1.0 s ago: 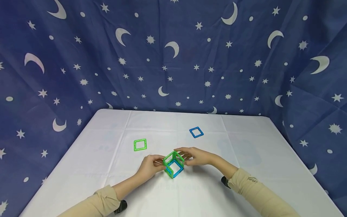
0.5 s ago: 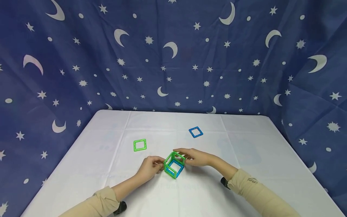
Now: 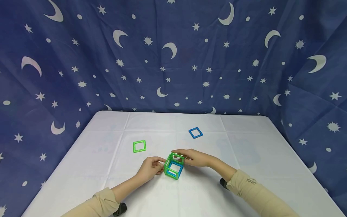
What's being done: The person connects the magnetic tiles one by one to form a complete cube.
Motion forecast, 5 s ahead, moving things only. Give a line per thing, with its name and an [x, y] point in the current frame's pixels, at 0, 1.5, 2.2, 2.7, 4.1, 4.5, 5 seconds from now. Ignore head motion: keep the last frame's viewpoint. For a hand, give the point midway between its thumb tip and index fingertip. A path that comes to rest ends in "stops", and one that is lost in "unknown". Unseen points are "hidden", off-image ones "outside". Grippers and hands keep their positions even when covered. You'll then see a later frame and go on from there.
green and blue magnetic tile cube: [175, 166] [174, 166] [174, 167] [174, 167] [170, 171] stops
right hand: [177, 156] [179, 161] [178, 164] [178, 164] [169, 150] [156, 148] [146, 150]

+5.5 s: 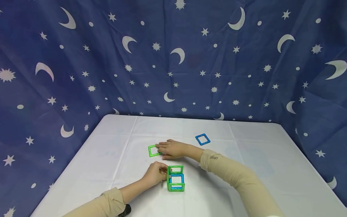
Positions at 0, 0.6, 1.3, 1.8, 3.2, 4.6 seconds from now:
green and blue magnetic tile cube: [176, 178] [176, 178] [175, 177] [176, 178] [175, 175] [178, 164]
green square magnetic tile: [155, 150] [166, 151] [170, 152] [173, 154] [188, 151] [194, 158]
left hand: [171, 174] [170, 174] [170, 173] [170, 174] [171, 170] [173, 160]
right hand: [159, 154] [167, 153] [166, 153] [170, 156] [182, 151] [192, 155]

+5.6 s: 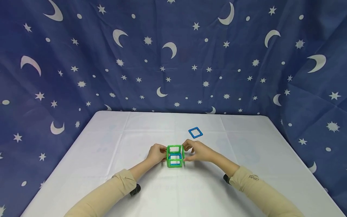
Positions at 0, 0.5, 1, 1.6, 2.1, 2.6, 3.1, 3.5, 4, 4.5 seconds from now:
right hand: [182, 154] [181, 156] [181, 158] [181, 159] [183, 158] [190, 146] [195, 136] stops

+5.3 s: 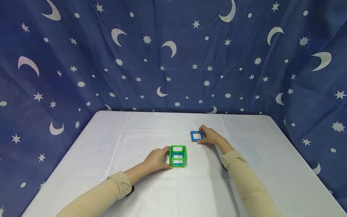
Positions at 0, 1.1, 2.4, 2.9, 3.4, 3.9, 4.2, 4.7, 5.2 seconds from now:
blue square magnetic tile: [197, 136] [194, 136] [177, 150] stops
right hand: [197, 137] [195, 137] [179, 152] [179, 153] [185, 151] [185, 153] [184, 153] [185, 151] [180, 151]

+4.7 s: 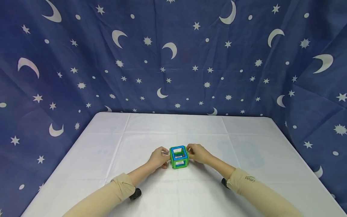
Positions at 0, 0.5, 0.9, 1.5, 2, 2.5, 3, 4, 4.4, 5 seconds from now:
left hand: [170, 155] [171, 154] [172, 153] [173, 154] [173, 153] [172, 150] [173, 152] [174, 164] [175, 165] [178, 163]
right hand: [185, 153] [180, 153] [180, 153] [184, 153] [184, 147] [183, 149] [184, 149] [187, 163] [188, 164] [185, 158]

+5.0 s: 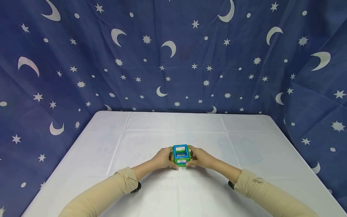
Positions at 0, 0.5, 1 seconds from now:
right hand: [185, 156] [191, 159] [191, 157]

